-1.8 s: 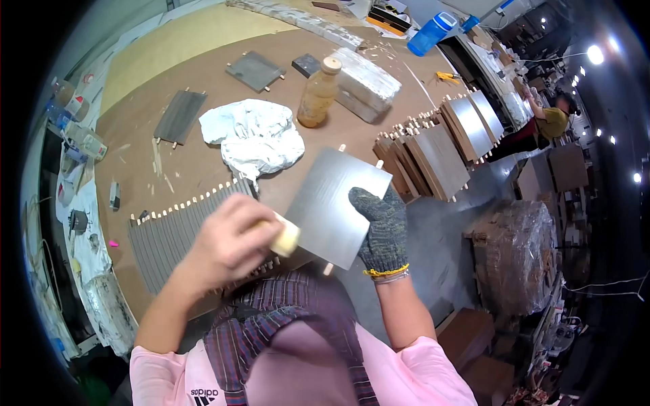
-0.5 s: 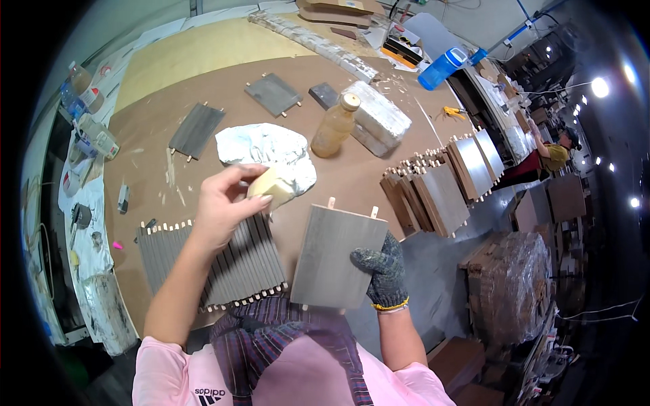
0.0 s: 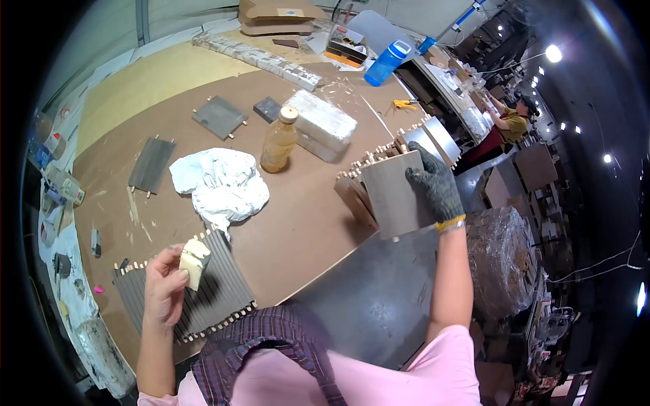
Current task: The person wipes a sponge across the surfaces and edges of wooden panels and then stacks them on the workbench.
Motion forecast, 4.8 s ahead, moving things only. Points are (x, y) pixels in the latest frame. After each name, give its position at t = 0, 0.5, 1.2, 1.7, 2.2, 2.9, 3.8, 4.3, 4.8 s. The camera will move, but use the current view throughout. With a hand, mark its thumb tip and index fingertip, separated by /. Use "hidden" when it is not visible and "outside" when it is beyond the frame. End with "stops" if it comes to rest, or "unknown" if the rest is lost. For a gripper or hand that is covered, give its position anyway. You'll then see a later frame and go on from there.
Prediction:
yellow sponge: (195, 263) (201, 272) (190, 276) (215, 266) (255, 275) (274, 295) (254, 284) (299, 305) (263, 255)
grey wooden panel with dowels: (398, 193) (386, 186) (396, 197) stops
grey wooden panel with dowels: hidden hidden (248, 260) (274, 267) (275, 252) (278, 248) (276, 249) (257, 253) (264, 275)
left hand: (187, 275)/(189, 249) (194, 283)/(196, 258) (181, 286)/(186, 262) (200, 275)/(215, 249) (250, 289)/(247, 259) (264, 307)/(266, 285) (249, 299)/(246, 271) (286, 320)/(294, 294) (252, 269)/(251, 240)
right hand: (413, 167)/(416, 142) (376, 169)/(384, 147) (249, 262)/(244, 252) (297, 291)/(282, 260) (309, 228)/(265, 220) (309, 222)/(269, 211) (313, 220)/(260, 216) (281, 257)/(244, 254) (268, 261)/(241, 251)

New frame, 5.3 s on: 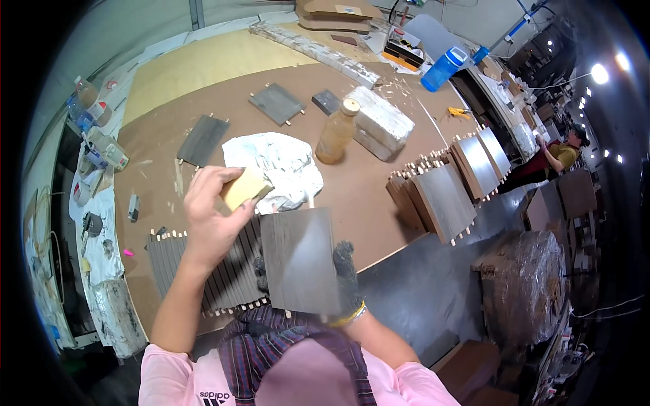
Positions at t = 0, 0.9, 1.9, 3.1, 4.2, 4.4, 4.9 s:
yellow sponge: (246, 190) (288, 225) (274, 211) (302, 237) (316, 238) (340, 274) (305, 219)
grey wooden panel with dowels: (300, 261) (325, 267) (342, 272) (312, 263) (342, 260) (340, 241) (334, 266)
left hand: (246, 201)/(238, 175) (295, 239)/(280, 211) (272, 211)/(268, 197) (290, 231)/(304, 224) (313, 242)/(307, 221) (344, 287)/(333, 255) (308, 231)/(294, 206)
right hand: (346, 240)/(287, 236) (298, 298)/(303, 244) (341, 271)/(327, 232) (316, 252)/(316, 232) (341, 274)/(339, 246) (331, 273)/(333, 249) (340, 302)/(339, 239)

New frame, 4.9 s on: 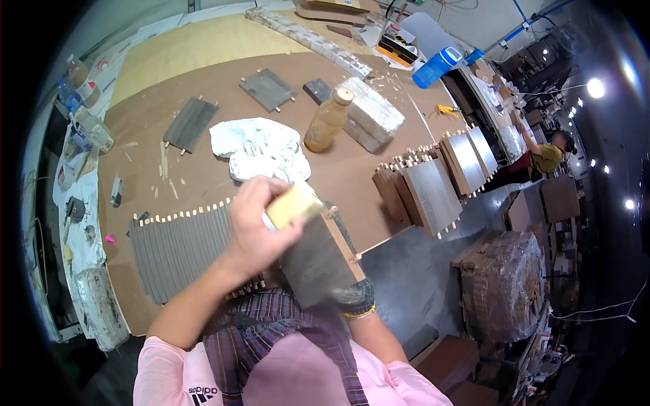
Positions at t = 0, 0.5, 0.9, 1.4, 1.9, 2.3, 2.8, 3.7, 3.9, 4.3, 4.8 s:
yellow sponge: (294, 206) (280, 205) (339, 279) (329, 276) (301, 254) (251, 218) (252, 238) (252, 184) (234, 185) (205, 197) (150, 264)
grey wooden panel with dowels: (320, 256) (336, 243) (335, 225) (333, 228) (338, 228) (339, 230) (322, 233) (310, 259) (320, 251) (335, 242) (318, 222)
left hand: (297, 218)/(283, 192) (274, 215)/(265, 188) (319, 287)/(336, 263) (308, 278)/(326, 263) (283, 261)/(297, 245) (243, 232)/(244, 208) (244, 253)/(239, 218) (248, 194)/(249, 166) (219, 182)/(230, 176) (183, 190)/(210, 187) (139, 270)/(146, 255)
right hand: (327, 292)/(325, 229) (393, 227)/(336, 202) (381, 208)/(339, 187) (379, 204)/(341, 184) (386, 207)/(346, 185) (392, 207)/(344, 187) (348, 229)/(330, 209) (327, 256)/(316, 222) (342, 250)/(329, 220) (357, 240)/(344, 210) (336, 214)/(319, 199)

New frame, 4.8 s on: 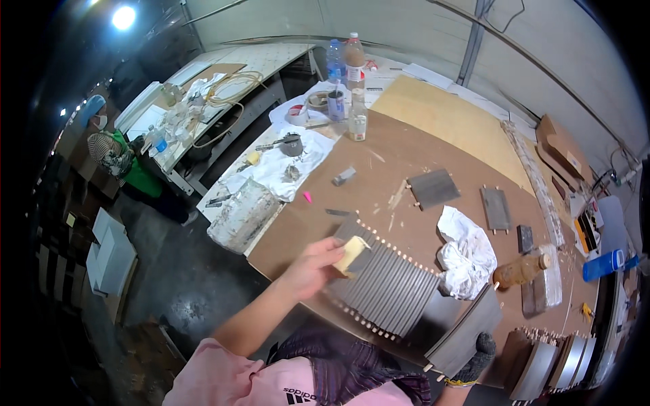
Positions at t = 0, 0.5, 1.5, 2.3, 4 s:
yellow sponge: (351, 255) (264, 165) (293, 133) (292, 134) (359, 312)
grey wooden panel with dowels: (465, 333) (411, 322) (393, 304) (384, 301) (418, 321)
left hand: (341, 250)/(353, 246) (260, 167)/(260, 158) (292, 139)/(293, 130) (290, 139)/(289, 130) (343, 313)/(371, 299)
right hand: (482, 337)/(478, 319) (419, 312)/(432, 307) (398, 293)/(419, 300) (391, 307)/(411, 292) (438, 322)/(442, 305)

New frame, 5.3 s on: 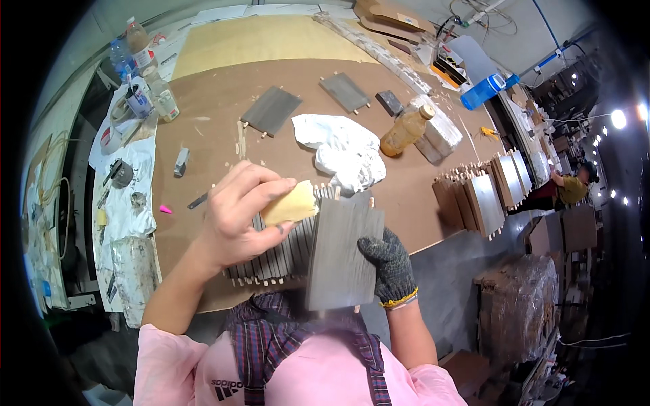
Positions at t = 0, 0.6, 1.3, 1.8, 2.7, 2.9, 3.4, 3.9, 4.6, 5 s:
yellow sponge: (290, 204) (302, 281) (302, 267) (311, 265) (295, 235) (301, 230) (339, 246) (336, 232) (314, 240) (300, 234)
grey wooden panel with dowels: (344, 254) (362, 230) (397, 240) (396, 252) (360, 262) (349, 267) (350, 277) (349, 279) (350, 267) (345, 259)
left hand: (280, 220)/(287, 183) (290, 293)/(299, 266) (297, 285)/(294, 249) (303, 284)/(304, 248) (283, 236)/(308, 203) (291, 237)/(313, 204) (331, 259)/(336, 225) (330, 243)/(332, 211) (307, 240)/(317, 231) (294, 229)/(307, 225)
right hand: (360, 244)/(349, 220) (382, 221)/(374, 205) (404, 212)/(368, 197) (387, 219)/(348, 207) (357, 250)/(323, 237) (352, 258)/(322, 246) (352, 262)/(324, 250) (351, 263)/(324, 252) (334, 260)/(308, 251) (342, 260)/(321, 253)

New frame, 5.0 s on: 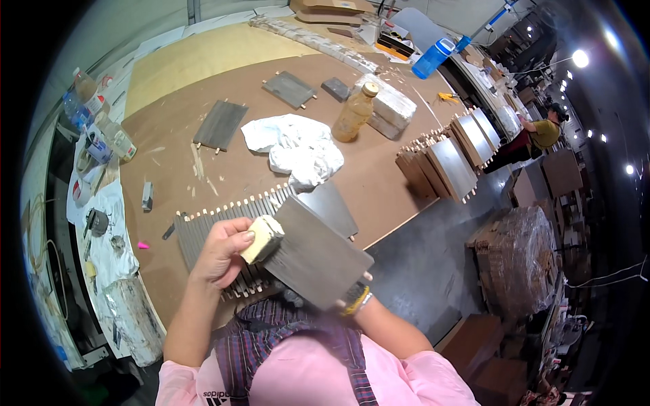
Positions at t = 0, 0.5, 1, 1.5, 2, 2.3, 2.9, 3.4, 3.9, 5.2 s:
yellow sponge: (262, 240) (265, 227) (232, 216) (267, 217) (294, 214) (291, 222) (425, 172) (433, 170) (454, 193) (433, 207)
grey wooden panel with dowels: (315, 254) (316, 245) (435, 189) (459, 160) stops
left hand: (254, 236)/(268, 229) (254, 221)/(269, 216) (216, 211)/(235, 197) (253, 208)/(265, 201) (282, 210)/(289, 200) (282, 216)/(285, 207) (429, 182)/(420, 164) (433, 176)/(428, 159) (452, 198)/(450, 181) (435, 219)/(431, 197)
right hand: (312, 256)/(292, 253) (346, 262)/(334, 246) (464, 207)/(456, 201) (487, 191)/(480, 194) (445, 180)/(431, 174) (379, 198)/(373, 194) (464, 165)/(466, 159) stops

